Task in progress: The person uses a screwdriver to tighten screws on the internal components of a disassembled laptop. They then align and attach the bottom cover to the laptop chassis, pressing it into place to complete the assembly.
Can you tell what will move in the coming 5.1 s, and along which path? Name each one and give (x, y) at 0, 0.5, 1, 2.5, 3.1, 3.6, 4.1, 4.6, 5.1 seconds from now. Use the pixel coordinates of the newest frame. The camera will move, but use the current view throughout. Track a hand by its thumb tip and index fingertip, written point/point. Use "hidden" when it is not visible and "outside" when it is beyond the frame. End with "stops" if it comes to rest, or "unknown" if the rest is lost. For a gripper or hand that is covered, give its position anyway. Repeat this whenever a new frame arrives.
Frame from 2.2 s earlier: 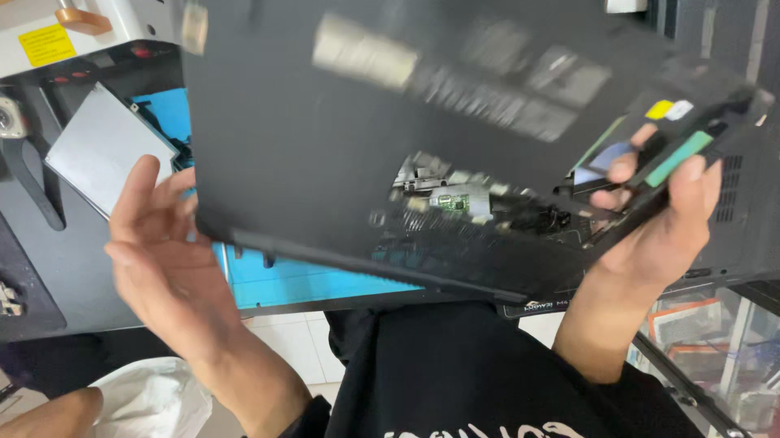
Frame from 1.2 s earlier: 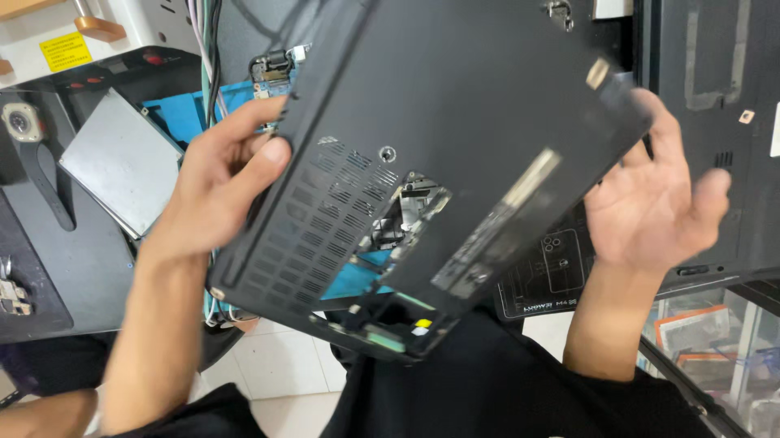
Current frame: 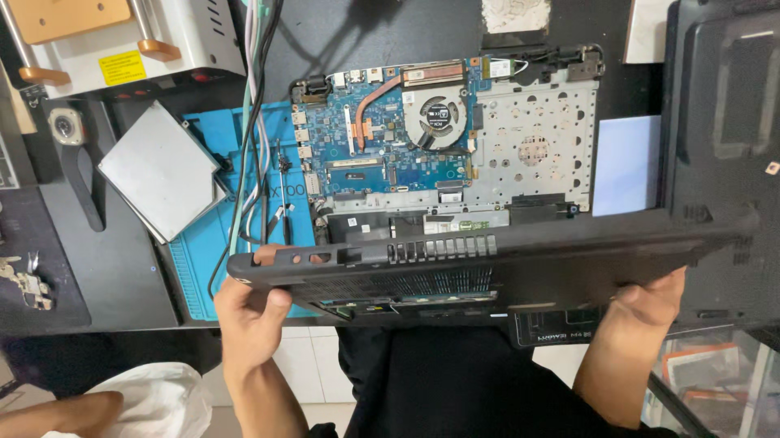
black laptop bottom cover: (487, 270) (466, 211) (451, 172) (444, 163) (439, 164) (444, 162) stops
left hand: (283, 293)/(289, 256) (303, 248)/(287, 221) (309, 219)/(282, 186) (302, 218)/(282, 210) (302, 222)/(282, 215) (301, 213)/(283, 208) (305, 219)/(286, 214) (313, 221)/(294, 215) (315, 222)/(297, 219)
right hand: (628, 292)/(642, 231) (612, 233)/(601, 216) (585, 168)/(619, 113) (575, 171)/(612, 125) (572, 168)/(603, 121) (578, 160)/(608, 117) (580, 168)/(609, 122) (575, 170)/(610, 121) (573, 174)/(609, 125)

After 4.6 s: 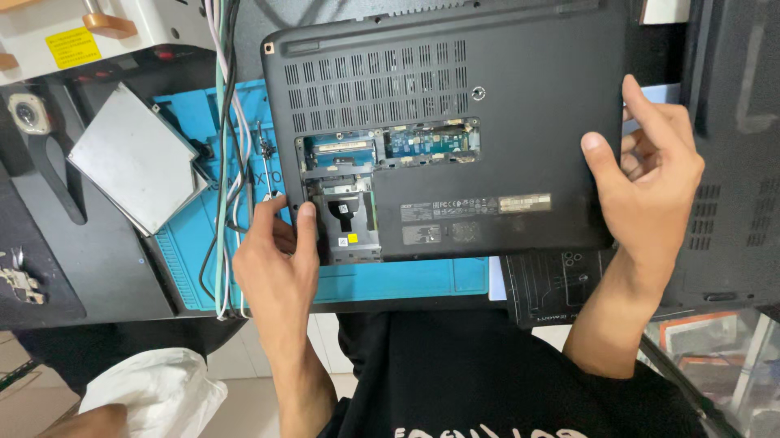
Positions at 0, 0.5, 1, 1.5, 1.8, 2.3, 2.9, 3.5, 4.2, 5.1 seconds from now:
black laptop bottom cover: (448, 134) (448, 135) (449, 146) (452, 136) (448, 132) (450, 135) (449, 131) (449, 133) (459, 131) (478, 223)
laptop chassis with blue motherboard: (445, 142) (445, 142) (445, 142) (445, 142) (445, 142) (445, 142) (445, 142) (445, 142) (465, 139) (466, 203)
left hand: (307, 208)/(285, 202) (309, 209)/(288, 207) (297, 211)/(280, 213) (312, 206)/(294, 213) (314, 205)/(297, 231) (319, 212)/(302, 235) (320, 216)/(301, 235) (311, 199)/(300, 203) (287, 169)/(296, 161) (180, 261)/(221, 210)
right hand: (588, 139)/(627, 83) (585, 143)/(626, 88) (597, 135)/(630, 81) (591, 138)/(632, 79) (585, 147)/(624, 93) (580, 156)/(619, 101) (582, 162)/(623, 106) (574, 139)/(613, 94) (627, 35)/(631, 34) (720, 176)/(695, 147)

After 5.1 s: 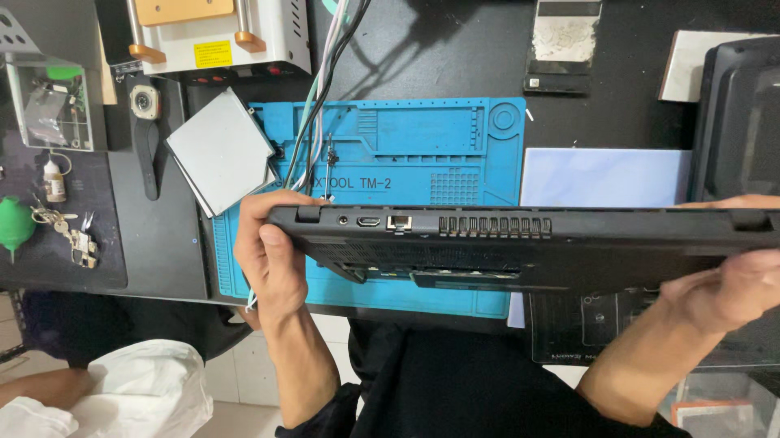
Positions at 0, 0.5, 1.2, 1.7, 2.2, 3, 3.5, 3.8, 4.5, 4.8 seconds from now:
black laptop bottom cover: (518, 249) (519, 259) (520, 266) (524, 269) (526, 266) (527, 264) (525, 258) (530, 252) (527, 265) (531, 265)
laptop chassis with blue motherboard: (518, 225) (519, 238) (520, 245) (523, 252) (524, 251) (521, 258) (515, 252) (519, 246) (508, 255) (515, 255)
left hand: (267, 233)/(297, 200) (303, 249)/(318, 213) (379, 261)/(383, 230) (429, 271)/(424, 234) (486, 270)/(472, 234) (595, 293)/(578, 242) (673, 296)/(645, 245) (693, 290)/(661, 238) outside/(743, 264) outside
right hand: (746, 247)/(724, 218) (756, 274)/(730, 236) (747, 270)/(723, 223) (759, 288)/(724, 237) (765, 286)/(731, 243) (758, 305)/(724, 250) (764, 302)/(708, 250) outside/(720, 239) outside/(745, 259) outside/(758, 265)

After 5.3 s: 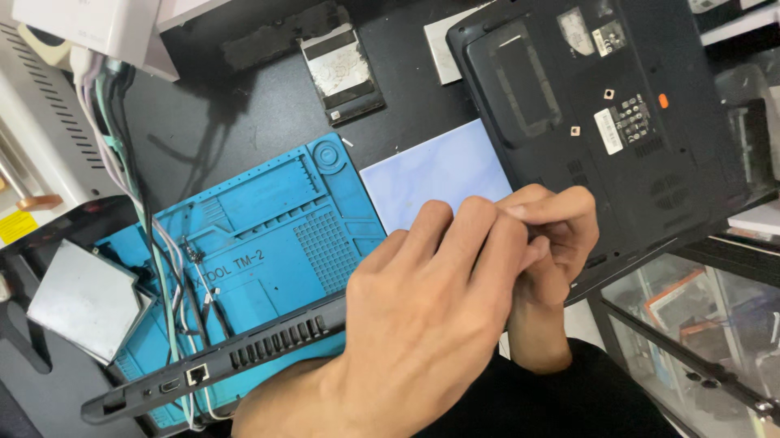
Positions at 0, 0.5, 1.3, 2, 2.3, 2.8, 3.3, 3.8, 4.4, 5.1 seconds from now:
black laptop bottom cover: (317, 326) (353, 299) (374, 321) (367, 327) (369, 326) (373, 298) (371, 288) (380, 272) (351, 237) (366, 225)
laptop chassis with blue motherboard: (314, 316) (347, 283) (369, 309) (365, 316) (367, 315) (369, 288) (366, 277) (375, 259) (352, 245) (365, 234)
left hand: (513, 261)/(505, 248) (524, 228)/(526, 221) (300, 379)/(258, 344) (388, 341)/(347, 305) (386, 337)/(351, 304) (250, 367)/(214, 336) (144, 406)/(163, 352) (169, 384)/(196, 324) (181, 319)/(194, 274) (225, 306)/(252, 287)
right hand: (522, 226)/(520, 211) (476, 219)/(489, 223) (554, 251)/(527, 218) (455, 327)/(437, 274) (431, 335)/(417, 282) (528, 256)/(497, 219) (583, 201)/(533, 180) (560, 212)/(531, 180) (503, 177)/(487, 131) (491, 147)/(478, 157)

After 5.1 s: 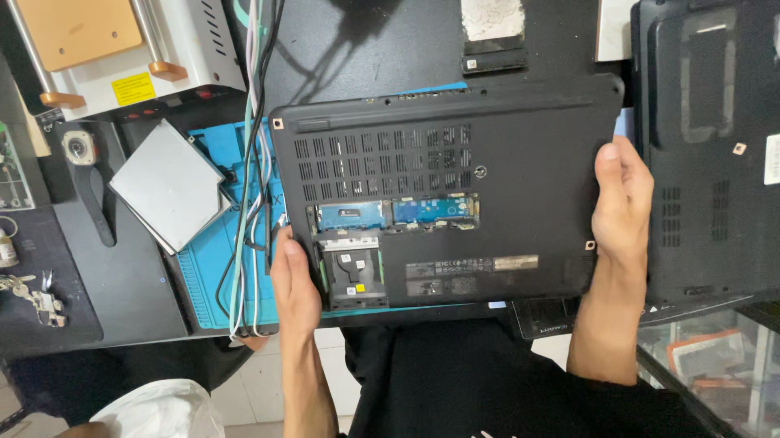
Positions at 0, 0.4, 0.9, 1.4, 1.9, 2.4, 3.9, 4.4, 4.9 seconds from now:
black laptop bottom cover: (448, 197) (437, 203) (446, 220) (443, 223) (438, 220) (436, 223) (440, 222) (468, 218) (453, 217)
laptop chassis with blue motherboard: (445, 207) (434, 207) (443, 214) (439, 221) (433, 223) (433, 227) (440, 224) (467, 221) (452, 219)
left hand: (288, 241)/(312, 229) (281, 243)/(298, 225) (265, 321)/(288, 252) (284, 350)/(259, 261) (280, 325)/(231, 249) (277, 317)/(223, 255) (357, 287)/(332, 256) (319, 284)/(320, 253) (285, 283)/(273, 257)
right hand: (608, 151)/(583, 158) (571, 193)/(565, 148) (604, 210)/(583, 134) (622, 193)/(594, 143) (620, 243)/(640, 141) (392, 299)/(388, 245) (600, 288)/(617, 244) (701, 261)/(706, 238) (648, 217)/(654, 193)

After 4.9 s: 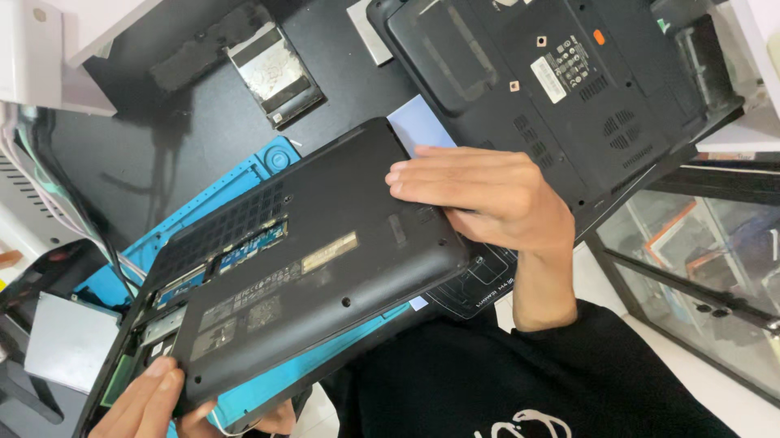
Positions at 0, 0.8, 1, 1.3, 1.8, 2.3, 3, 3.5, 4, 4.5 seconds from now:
black laptop bottom cover: (286, 268) (314, 273) (317, 268) (314, 270) (320, 247) (308, 239) (291, 230) (290, 234) (297, 230) (303, 225)
laptop chassis with blue motherboard: (286, 270) (314, 275) (314, 268) (312, 273) (320, 252) (308, 244) (294, 238) (292, 240) (298, 234) (305, 231)
black printed work mat: (481, 277) (481, 277) (481, 277) (481, 277) (481, 277) (481, 277) (481, 277) (437, 298) (452, 301) (454, 298)
left hand: (195, 386)/(165, 373) (249, 391)/(224, 382) (269, 395)/(248, 385) (285, 379)/(287, 370) (316, 353)/(318, 340) (318, 342)/(306, 331) (320, 331)/(308, 317) (428, 344)/(437, 321) (433, 328)/(439, 311) (415, 310)/(421, 291)
right hand: (430, 191)/(401, 179) (422, 180)/(393, 165) (426, 186)/(393, 163) (424, 207)/(403, 153) (409, 189)/(403, 151) (392, 170)/(392, 136) (383, 203)/(389, 153) (400, 250)/(412, 178) (395, 213)/(408, 160) (388, 188)/(409, 139)

